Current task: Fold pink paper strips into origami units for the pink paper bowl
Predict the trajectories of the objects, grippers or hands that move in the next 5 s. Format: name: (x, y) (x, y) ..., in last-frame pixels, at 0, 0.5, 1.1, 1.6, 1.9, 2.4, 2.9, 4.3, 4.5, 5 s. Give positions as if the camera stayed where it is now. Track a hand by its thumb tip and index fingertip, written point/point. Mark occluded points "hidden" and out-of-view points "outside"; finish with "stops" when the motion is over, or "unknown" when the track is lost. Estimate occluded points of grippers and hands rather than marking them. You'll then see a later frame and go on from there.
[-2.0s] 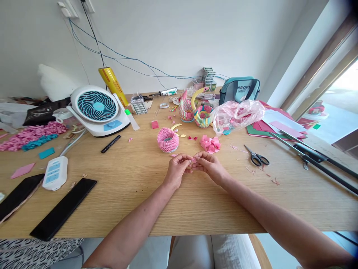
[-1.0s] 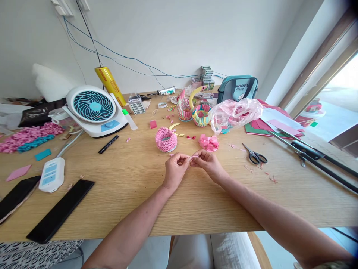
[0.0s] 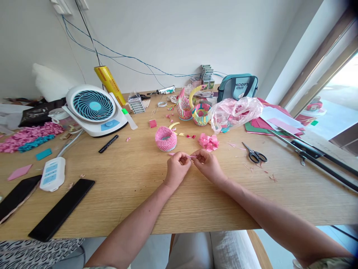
small folded pink paper piece: (192, 157) (190, 157) (191, 158) (191, 155) (190, 158) (191, 156) (175, 149) hidden hidden hidden
narrow pink paper strip: (171, 154) (171, 154) (171, 154) (171, 154) (171, 154) (171, 154) hidden (193, 157) (194, 156) (191, 157)
left hand: (189, 159)/(189, 161) (190, 158)/(191, 158) (193, 158)/(192, 160) (192, 157)/(191, 158) (190, 158)/(190, 161) (191, 156)/(190, 160) (178, 150)/(180, 149) (191, 158)/(197, 158) (191, 159)/(196, 157) (190, 157)/(194, 158)
right hand: (192, 159)/(191, 159) (191, 157)/(192, 158) (193, 157)/(193, 159) (193, 156)/(195, 159) (193, 157)/(194, 159) (192, 156)/(196, 161) (194, 155)/(197, 157) (197, 153)/(197, 154) (197, 154)/(197, 155) (195, 157)/(195, 159)

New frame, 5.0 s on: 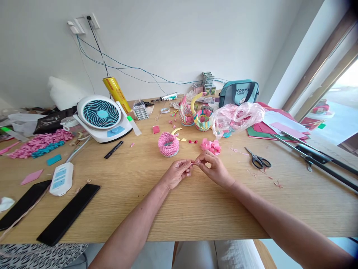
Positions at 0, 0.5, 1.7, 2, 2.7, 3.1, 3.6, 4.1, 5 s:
narrow pink paper strip: (193, 163) (193, 163) (194, 161) (193, 159) (193, 161) (194, 161) (193, 162) (195, 164) (184, 163)
right hand: (197, 162)/(196, 165) (197, 163)/(196, 165) (199, 162)/(197, 164) (199, 159)/(196, 160) (198, 162)/(197, 164) (198, 163)/(196, 164) (198, 163)/(195, 164) (196, 166)/(193, 167) (211, 151)/(208, 152)

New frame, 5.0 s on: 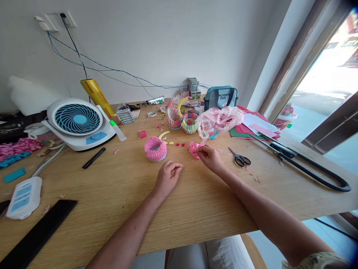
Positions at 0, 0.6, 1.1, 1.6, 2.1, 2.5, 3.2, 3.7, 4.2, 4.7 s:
narrow pink paper strip: (171, 168) (164, 168) (164, 168) (164, 168) hidden hidden hidden hidden hidden hidden
pink paper rectangle: (197, 151) (184, 167) (183, 167) (187, 176) (178, 164) (176, 165) (177, 165) (180, 166) (184, 170) (186, 172)
left hand: (180, 168)/(183, 168) (184, 169)/(182, 168) (181, 167)/(184, 171) (187, 174)/(187, 174) (180, 166)/(179, 168) (181, 168)/(182, 168) (179, 166)/(179, 168) (180, 171)/(184, 164) (186, 169)/(183, 169) (186, 172)/(189, 170)
right hand: (198, 153)/(195, 154) (184, 163)/(186, 164) (185, 164)/(186, 164) (185, 167)/(182, 165) (185, 170)/(182, 171) (183, 165)/(185, 166) (182, 168)/(183, 168) (184, 166)/(185, 165) (188, 165)/(186, 167) (186, 163)/(186, 165)

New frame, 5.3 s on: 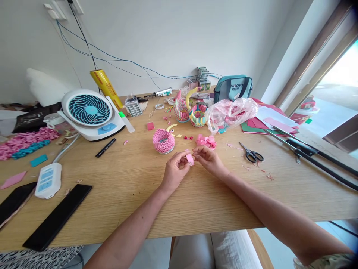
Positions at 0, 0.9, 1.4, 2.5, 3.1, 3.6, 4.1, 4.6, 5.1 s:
pink paper rectangle: (190, 159) (190, 156) (183, 154) (183, 153) (180, 153) stops
black-handled scissors: (251, 154) (251, 154) (251, 154) (249, 152) (253, 152) (188, 173) (184, 175) stops
left hand: (190, 164)/(190, 152) (195, 162)/(192, 167) (185, 158)/(182, 160) (185, 160)/(186, 150) (184, 158)/(183, 148) (182, 157)/(179, 145) stops
right hand: (195, 156)/(194, 153) (195, 159)/(194, 162) (204, 147)/(204, 151) (245, 151)/(246, 150) (252, 154)/(256, 157) (190, 178)/(193, 184) (186, 178)/(188, 185) stops

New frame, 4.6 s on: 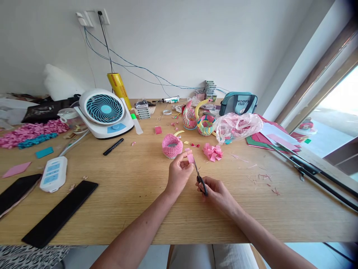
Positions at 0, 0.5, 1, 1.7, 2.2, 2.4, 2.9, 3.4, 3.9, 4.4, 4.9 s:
left hand: (194, 164)/(191, 152) (194, 163)/(191, 151) (194, 165)/(193, 151) (196, 165)/(194, 150) (197, 165)/(192, 149) (198, 166)/(193, 148) (199, 165)/(193, 148) (200, 167)/(195, 149) stops

